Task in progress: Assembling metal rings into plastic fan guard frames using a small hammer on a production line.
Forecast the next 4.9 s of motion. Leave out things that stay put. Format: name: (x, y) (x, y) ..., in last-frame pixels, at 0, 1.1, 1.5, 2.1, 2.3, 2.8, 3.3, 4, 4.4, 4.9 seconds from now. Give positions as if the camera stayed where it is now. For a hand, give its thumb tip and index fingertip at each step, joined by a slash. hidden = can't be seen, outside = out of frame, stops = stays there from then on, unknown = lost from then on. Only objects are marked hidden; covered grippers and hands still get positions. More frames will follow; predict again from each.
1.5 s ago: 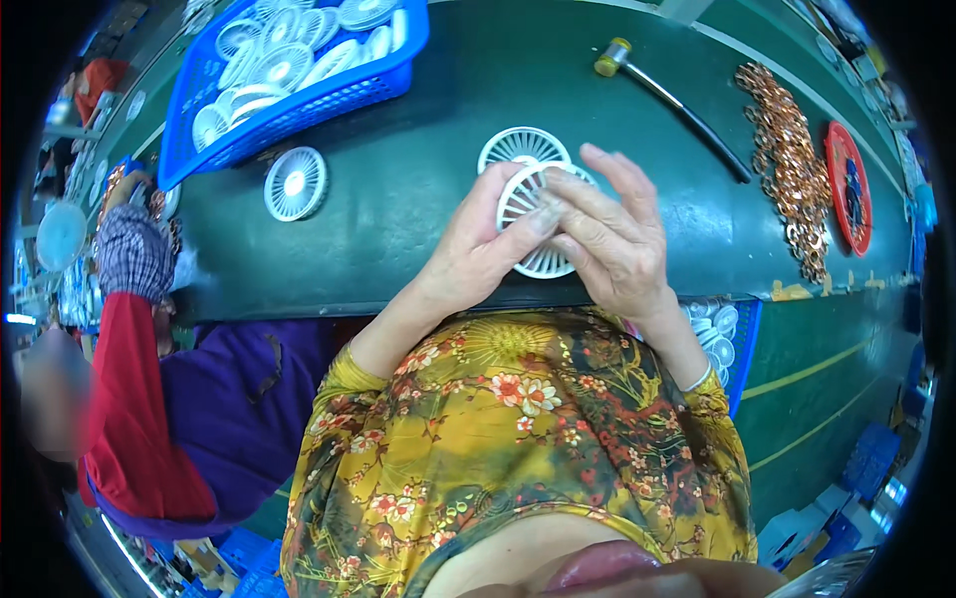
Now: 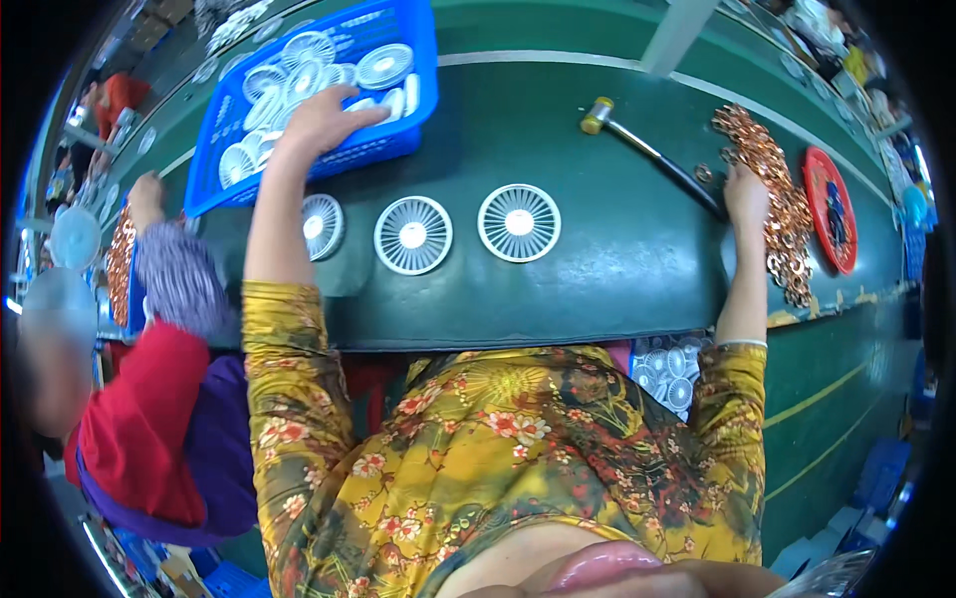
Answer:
white round fan guard: hidden (310, 115) (301, 109) (514, 196) (564, 228) (564, 225) (581, 277) (573, 225) (571, 217) (571, 217)
copper metal ring: hidden (683, 207) (680, 220) (647, 249) (614, 255) (571, 230) hidden hidden hidden hidden
copper metal ring: (704, 173) (704, 173) (704, 173) (704, 173) (704, 173) (704, 173) (704, 173) hidden hidden (648, 172)
left hand: (381, 112)/(352, 93) (319, 124)/(301, 100) (309, 116)/(286, 117) (485, 190)/(485, 173) (530, 206)/(541, 197) (553, 227)/(549, 202) (582, 269)/(579, 239) (574, 264)/(592, 230) (310, 111)/(277, 113) (412, 132)/(398, 109)
right hand: (732, 166)/(733, 175) (677, 220)/(682, 217) (676, 229)/(680, 227) (637, 261)/(654, 255) (604, 272)/(625, 264) (561, 247)/(575, 239) (578, 300)/(593, 262) (703, 156)/(709, 166) (703, 162)/(715, 173) (638, 192)/(641, 181)

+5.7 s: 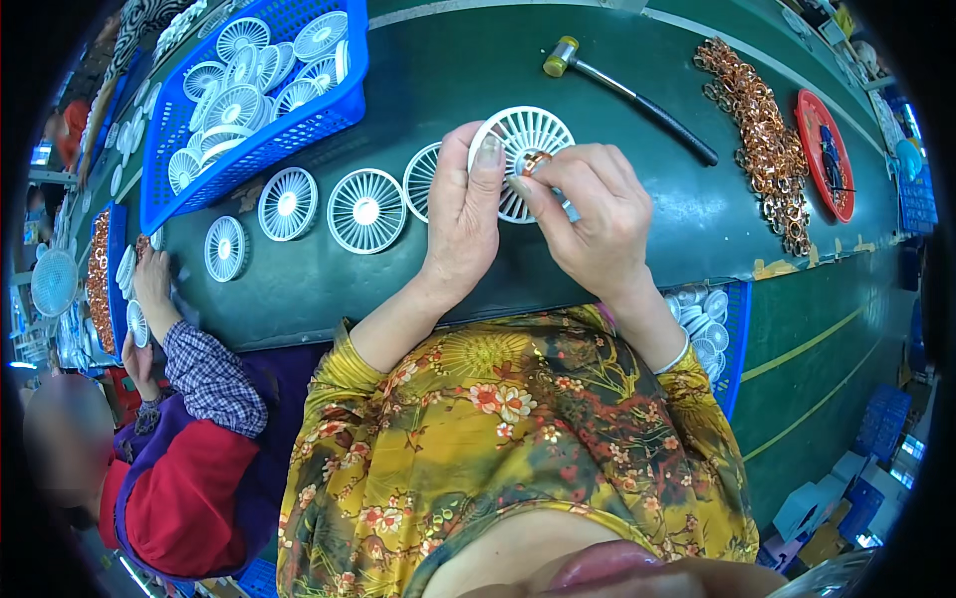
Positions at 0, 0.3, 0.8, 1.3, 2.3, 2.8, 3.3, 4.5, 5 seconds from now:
small yellow-faced hammer: (633, 97) (633, 97) (633, 97) (633, 97) (633, 97) (633, 97) (633, 97) (633, 97) (640, 123)
white round fan guard: (523, 164) (526, 162) (561, 198) (655, 197) (612, 175) stops
white round fan guard: hidden hidden hidden hidden (230, 133) (229, 103) (501, 133) (533, 187) (666, 257)
copper metal ring: (533, 163) (533, 158) (603, 205) hidden hidden hidden hidden hidden hidden
copper metal ring: hidden hidden hidden hidden (690, 88) (673, 74) (561, 148) (544, 196) hidden
left hand: (493, 144)/(498, 132) (494, 158)/(492, 142) (541, 199)/(523, 152) (622, 221)/(658, 191) (219, 143)/(215, 124) (230, 122)/(217, 120) (450, 122)/(461, 120) (536, 190)/(528, 145) (634, 275)/(669, 242)
right hand: (525, 183)/(543, 179) (527, 168)/(545, 154) (565, 208)/(539, 178) (687, 84)/(699, 86) (693, 74)/(695, 84) (673, 81)/(676, 78) (561, 164)/(573, 152) (565, 187)/(537, 161) (667, 162)/(677, 150)

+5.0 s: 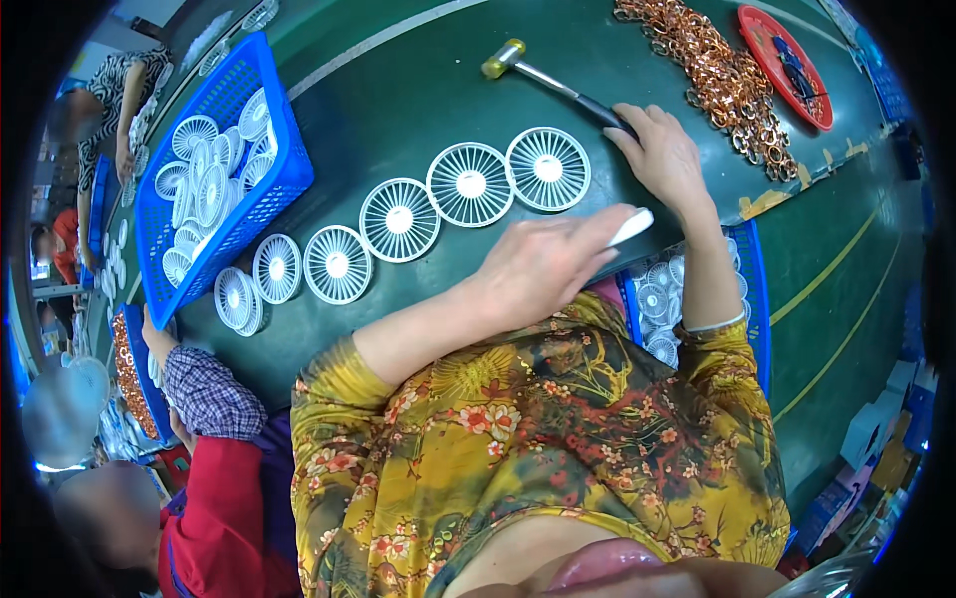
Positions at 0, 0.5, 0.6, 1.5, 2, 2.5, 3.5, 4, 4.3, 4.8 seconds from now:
small yellow-faced hammer: (575, 97) (699, 172) (702, 183) (686, 170) (726, 180) (614, 208) (610, 254) (610, 203) (565, 208) (592, 205)
white round fan guard: (400, 220) (400, 220) (400, 220) (400, 220) (400, 220) (400, 220) (400, 220) (400, 220) (400, 220) (422, 225)
white round fan guard: (624, 230) (619, 132) (617, 132) (598, 111) (552, 78) stops
left hand: (602, 256)/(626, 213) (630, 163)/(648, 137) (633, 169)/(640, 133) (612, 137)/(585, 65) (561, 207)/(538, 104) (569, 199)/(527, 95) (500, 214)/(475, 109) (520, 216)/(478, 110) (508, 220)/(462, 110) (451, 256)/(400, 165)
right hand: (615, 128)/(623, 112) (723, 213)/(703, 228) (726, 225)/(709, 245) (712, 211)/(703, 187) (743, 254)/(733, 211) (662, 252)/(657, 221) (663, 278)/(655, 253) (657, 247)/(647, 217) (617, 243)/(608, 214) (643, 266)/(625, 230)

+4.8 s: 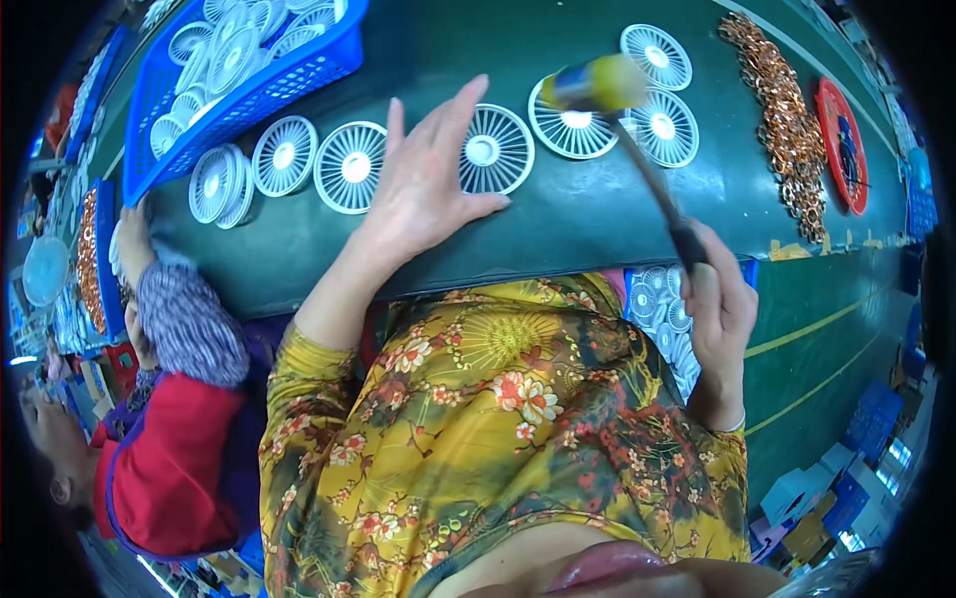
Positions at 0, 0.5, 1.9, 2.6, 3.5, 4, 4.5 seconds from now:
small yellow-faced hammer: (660, 194) (563, 192) (497, 236) (498, 165) (487, 249) (552, 127) (451, 208)
white round fan guard: (482, 149) (481, 153) (455, 99) stops
white round fan guard: (284, 155) (284, 155) (284, 155) (350, 180) (485, 167) stops
white round fan guard: (212, 184) (212, 184) (212, 184) (212, 184) (211, 191) (349, 196) (367, 186)
left hand: (493, 194)/(481, 78) (498, 197)/(467, 69) (336, 169)/(268, 127) (405, 198)/(330, 137) (254, 165)/(177, 181) (391, 212)/(309, 157) (407, 218)/(323, 153)
right hand: (690, 270)/(684, 230) (629, 243)/(624, 206) (556, 254)/(541, 227) (554, 209)/(537, 169) (548, 257)/(534, 237) (611, 194)/(596, 160) (523, 226)/(503, 190)

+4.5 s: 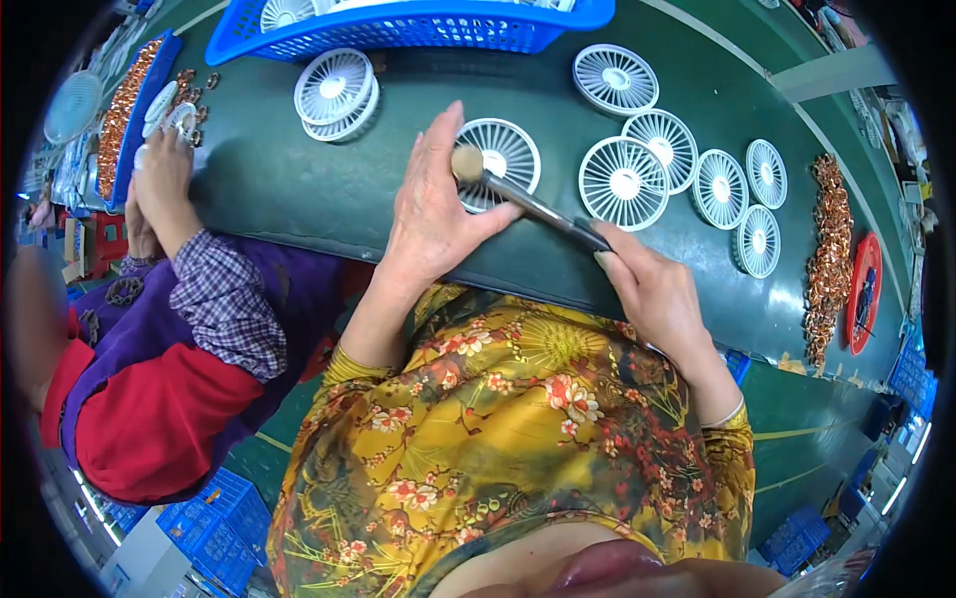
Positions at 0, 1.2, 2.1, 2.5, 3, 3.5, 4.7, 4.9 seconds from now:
small yellow-faced hammer: (556, 220) (603, 222) (614, 192) (558, 220) (588, 182) (616, 183) (728, 234) (700, 189)
white round fan guard: (757, 241) (757, 241) (757, 241) (757, 241) (757, 241) (757, 241) (757, 244) (754, 215)
white round fan guard: (344, 114) (344, 114) (428, 150) (458, 164) (581, 85) (581, 85) (581, 85) (599, 67)
white round fan guard: (333, 87) (492, 170) (584, 137) (584, 137) (584, 137) (584, 137) (584, 137) (621, 150)
white round fan guard: (491, 164) (618, 68) stops
white round fan guard: hidden (282, 102) (282, 102) (282, 102) (284, 100) (371, 133) (551, 157) (590, 143)
left hand: (506, 210)/(455, 110) (518, 208)/(459, 106) (463, 180)/(424, 149) (488, 198)/(422, 128) (379, 116)/(313, 76) (406, 156)/(360, 106) (554, 222)/(551, 98) (591, 197)/(597, 89)
right hand: (614, 262)/(611, 225) (655, 286)/(658, 246) (657, 255)/(654, 227) (615, 266)/(609, 226) (636, 238)/(632, 208) (657, 237)/(654, 216) (716, 278)/(739, 277) (709, 232)/(729, 225)

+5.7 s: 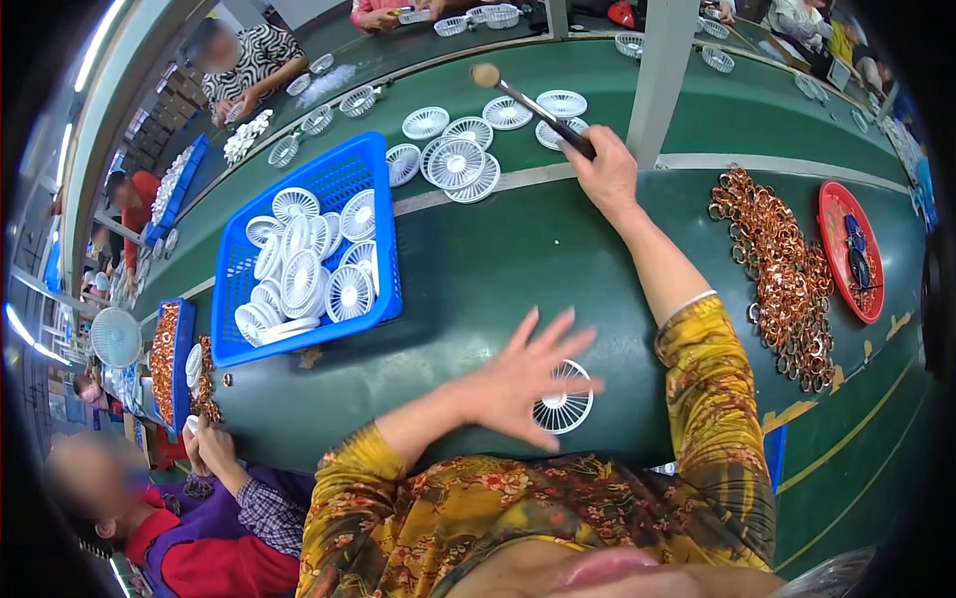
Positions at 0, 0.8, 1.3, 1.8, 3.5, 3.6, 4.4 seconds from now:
small yellow-faced hammer: (545, 115) (608, 187) (630, 224) (643, 262) (644, 270) stops
blue plastic basket: (306, 257) (306, 257) (306, 257) (306, 257) (361, 182) (361, 183) (385, 153)
pile of white fan guards: (303, 262) (303, 262) (303, 262) (303, 262) (379, 243) (383, 251) (410, 286)
left hand: (552, 427)/(595, 364) (496, 157)/(467, 131) (560, 289)/(552, 243) (273, 304)/(224, 311) (256, 278)/(276, 256) (257, 278)/(276, 258) (282, 248)/(298, 243)
right hand: (563, 147)/(584, 148) (633, 218)/(643, 206) (662, 247)/(670, 232) (663, 262)/(674, 254) (493, 191)/(489, 171) (495, 191)/(490, 171) (502, 193)/(501, 184)

